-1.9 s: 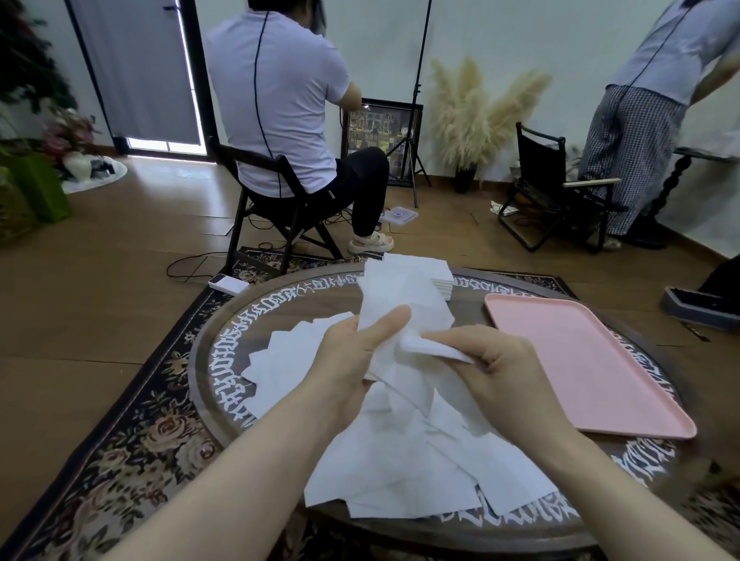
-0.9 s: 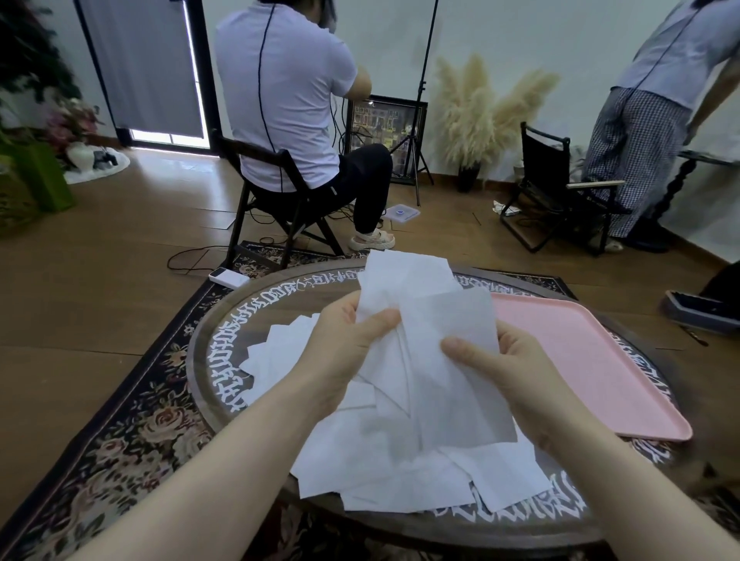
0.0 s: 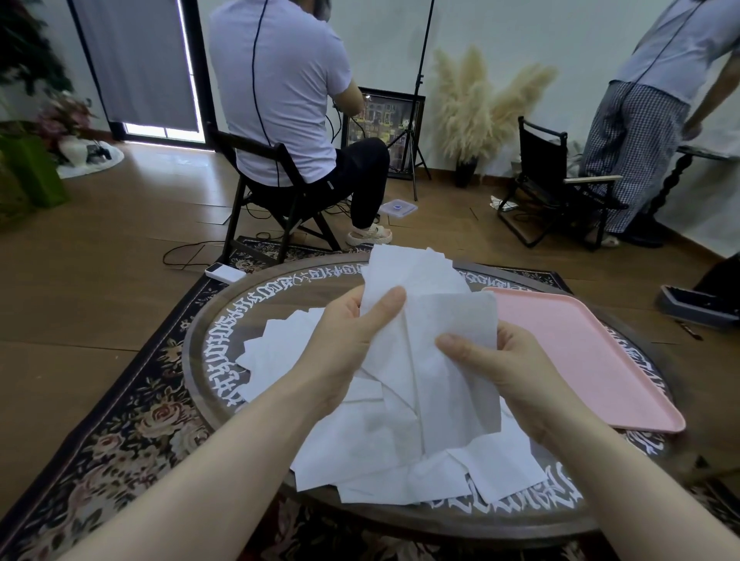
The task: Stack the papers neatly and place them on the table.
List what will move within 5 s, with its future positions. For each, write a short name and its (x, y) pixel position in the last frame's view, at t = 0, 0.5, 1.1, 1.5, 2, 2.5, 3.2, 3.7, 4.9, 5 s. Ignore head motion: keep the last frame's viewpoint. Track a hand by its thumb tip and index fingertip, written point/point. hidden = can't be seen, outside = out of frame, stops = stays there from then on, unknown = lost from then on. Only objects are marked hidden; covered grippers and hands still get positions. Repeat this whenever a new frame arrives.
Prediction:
bunch of white paper napkins: (425, 349) (421, 339) (419, 303) (436, 327) (412, 308) (441, 328) (447, 307) (451, 329) (442, 341) (444, 342)
left hand: (406, 295)/(412, 293) (411, 318)/(399, 280) (370, 283)/(368, 261) (402, 306)/(409, 288) (386, 289)/(390, 276) (393, 293)/(404, 298) (360, 278)/(372, 291) (386, 303)/(413, 277) (411, 304)/(411, 296) (409, 305)/(408, 294)
right hand: (443, 340)/(436, 328) (455, 334)/(445, 314) (481, 314)/(464, 317) (471, 324)/(453, 322) (517, 292)/(491, 285) (480, 314)/(466, 306) (505, 299)/(489, 286) (497, 304)/(480, 291) (460, 329)/(454, 314) (466, 327)/(459, 313)

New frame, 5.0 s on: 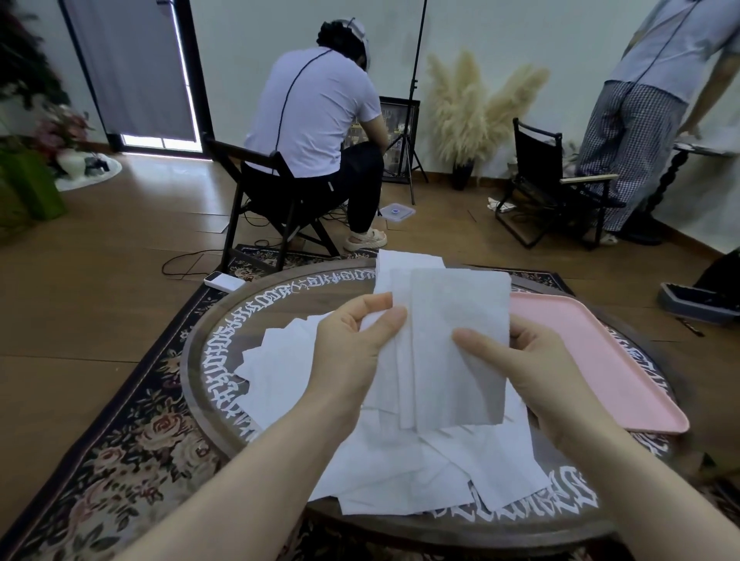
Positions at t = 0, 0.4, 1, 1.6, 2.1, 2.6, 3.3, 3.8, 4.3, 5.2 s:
bunch of white paper napkins: (442, 349) (442, 354) (443, 355) (437, 350) (441, 351) (450, 355) (459, 345) (454, 345) (449, 351) (447, 363)
left hand: (405, 312)/(404, 302) (404, 309)/(404, 302) (409, 314)/(418, 306) (413, 320)/(409, 299) (418, 337)/(428, 322) (397, 306)/(411, 283) (405, 305)/(421, 302) (398, 307)/(413, 324) (394, 314)/(372, 256) (399, 326)/(412, 327)
right hand: (463, 333)/(456, 319) (463, 329)/(445, 325) (465, 326)/(446, 318) (460, 327)/(462, 300) (459, 340)/(466, 286) (469, 345)/(458, 339) (487, 312)/(476, 298) (491, 315)/(477, 303) (478, 332)/(462, 317) (479, 329)/(451, 323)

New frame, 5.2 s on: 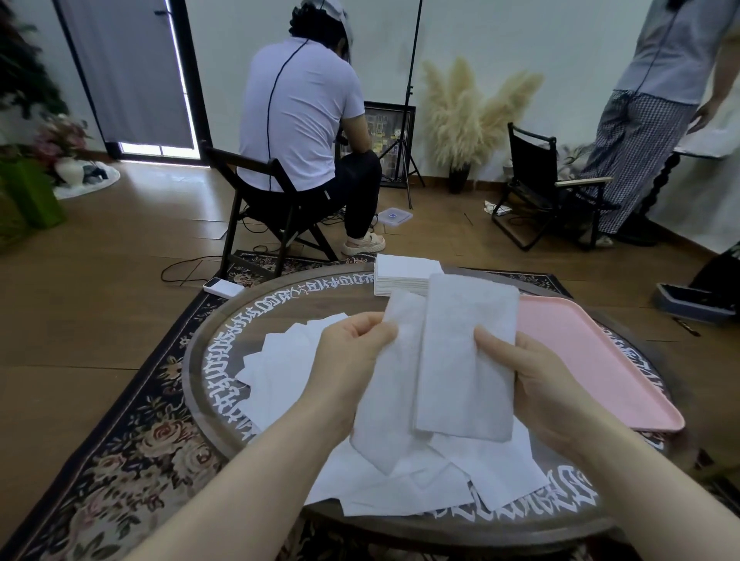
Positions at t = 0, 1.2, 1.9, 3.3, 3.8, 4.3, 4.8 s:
bunch of white paper napkins: (445, 364) (447, 373) (442, 367) (460, 372) (452, 383) (417, 358) (404, 358)
left hand: (397, 329)/(411, 329) (410, 325)/(429, 319) (415, 331)/(429, 321) (396, 322)/(410, 332) (413, 323)/(436, 335) (396, 314)/(409, 316) (369, 308)/(359, 297)
right hand: (476, 330)/(449, 325) (450, 347)/(436, 336) (441, 340)/(440, 326) (485, 316)/(466, 308) (465, 327)/(448, 319) (452, 331)/(458, 312) (414, 386)/(419, 386)

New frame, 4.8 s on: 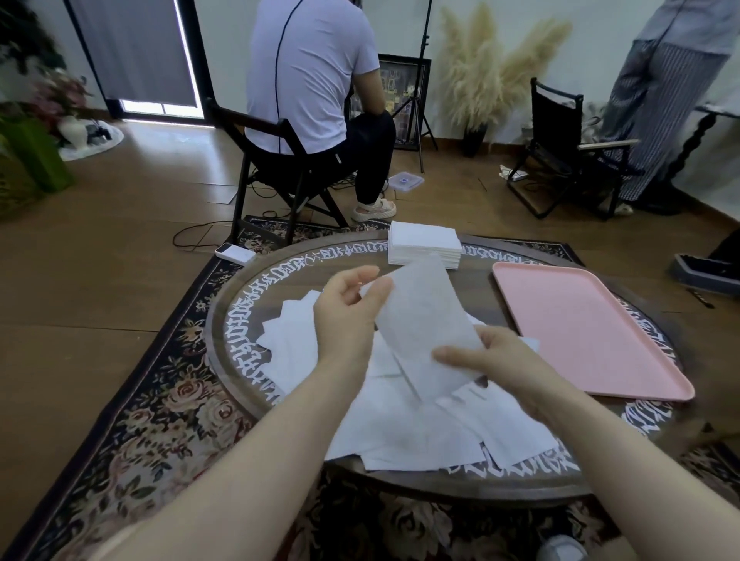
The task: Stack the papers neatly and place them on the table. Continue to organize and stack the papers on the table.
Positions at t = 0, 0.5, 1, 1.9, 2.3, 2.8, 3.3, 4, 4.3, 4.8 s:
bunch of white paper napkins: (425, 329) (417, 318) (422, 313) (424, 236) stops
left hand: (391, 279)/(381, 268) (379, 313)/(367, 321) (378, 321)/(378, 321) (394, 235)/(397, 225) (396, 233)/(395, 222) (400, 220)/(388, 213) (381, 262)/(380, 236) (375, 420)/(371, 354) (371, 410)/(374, 348) (368, 396)/(377, 349)
right hand: (432, 355)/(437, 355) (441, 325)/(451, 330) (448, 341)/(446, 329) (455, 239)/(457, 235) (460, 240)/(460, 235) (460, 231)/(464, 234) (458, 270)/(467, 254) (488, 372)/(499, 377) (523, 366)/(533, 377) (501, 356)/(507, 368)

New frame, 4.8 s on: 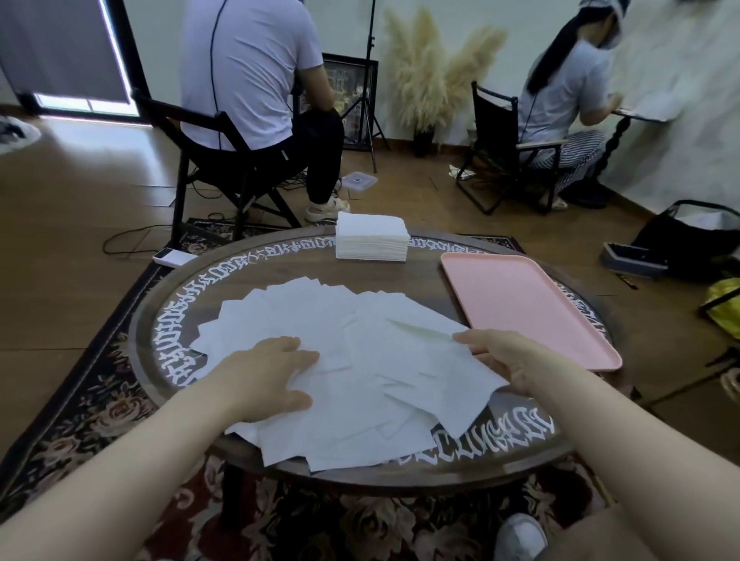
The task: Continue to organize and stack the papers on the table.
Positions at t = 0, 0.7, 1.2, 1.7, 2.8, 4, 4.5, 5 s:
bunch of white paper napkins: (437, 364) (432, 364) (429, 349) (387, 290) (395, 344) (390, 288) (367, 309) (361, 297)
left hand: (314, 393)/(324, 344) (314, 391)/(326, 343) (314, 390)/(326, 346) (313, 392)/(326, 345) (305, 389)/(311, 337) (353, 262)/(357, 278) (343, 264)/(341, 259) (339, 284)/(334, 267)
right hand: (449, 341)/(455, 353) (427, 328)/(433, 343) (445, 327)/(446, 305) (417, 266)/(410, 241) (411, 320)/(417, 329) (421, 289)/(412, 284) (399, 302)/(386, 289) (441, 271)/(414, 269)

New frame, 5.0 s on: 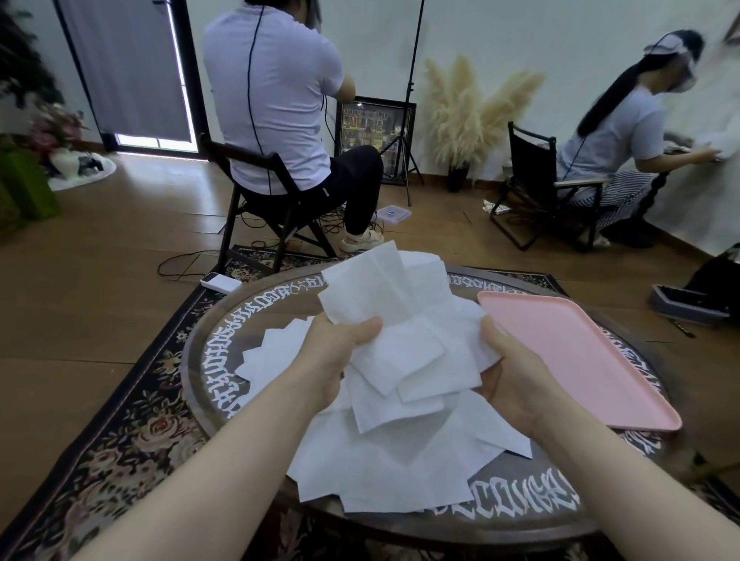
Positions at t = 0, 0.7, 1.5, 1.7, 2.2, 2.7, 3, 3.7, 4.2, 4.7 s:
bunch of white paper napkins: (402, 335) (387, 339) (375, 324) (353, 312) (392, 335) (418, 354) (428, 343) (440, 355) (431, 340) (437, 344)
left hand: (381, 322)/(376, 304) (350, 287)/(373, 304) (336, 283)/(340, 275) (307, 279)/(307, 272) (375, 307)/(389, 310) (401, 322)/(403, 306) (405, 323)/(338, 259) (421, 338)/(426, 320) (404, 341)/(428, 334) (408, 316)/(421, 300)
right hand: (483, 314)/(454, 310) (423, 342)/(421, 309) (429, 363)/(412, 354) (459, 335)/(445, 325) (395, 361)/(390, 339) (441, 334)/(418, 343) (450, 332)/(458, 292) (450, 344)/(468, 280) (452, 350)/(468, 275) (464, 339)/(458, 327)

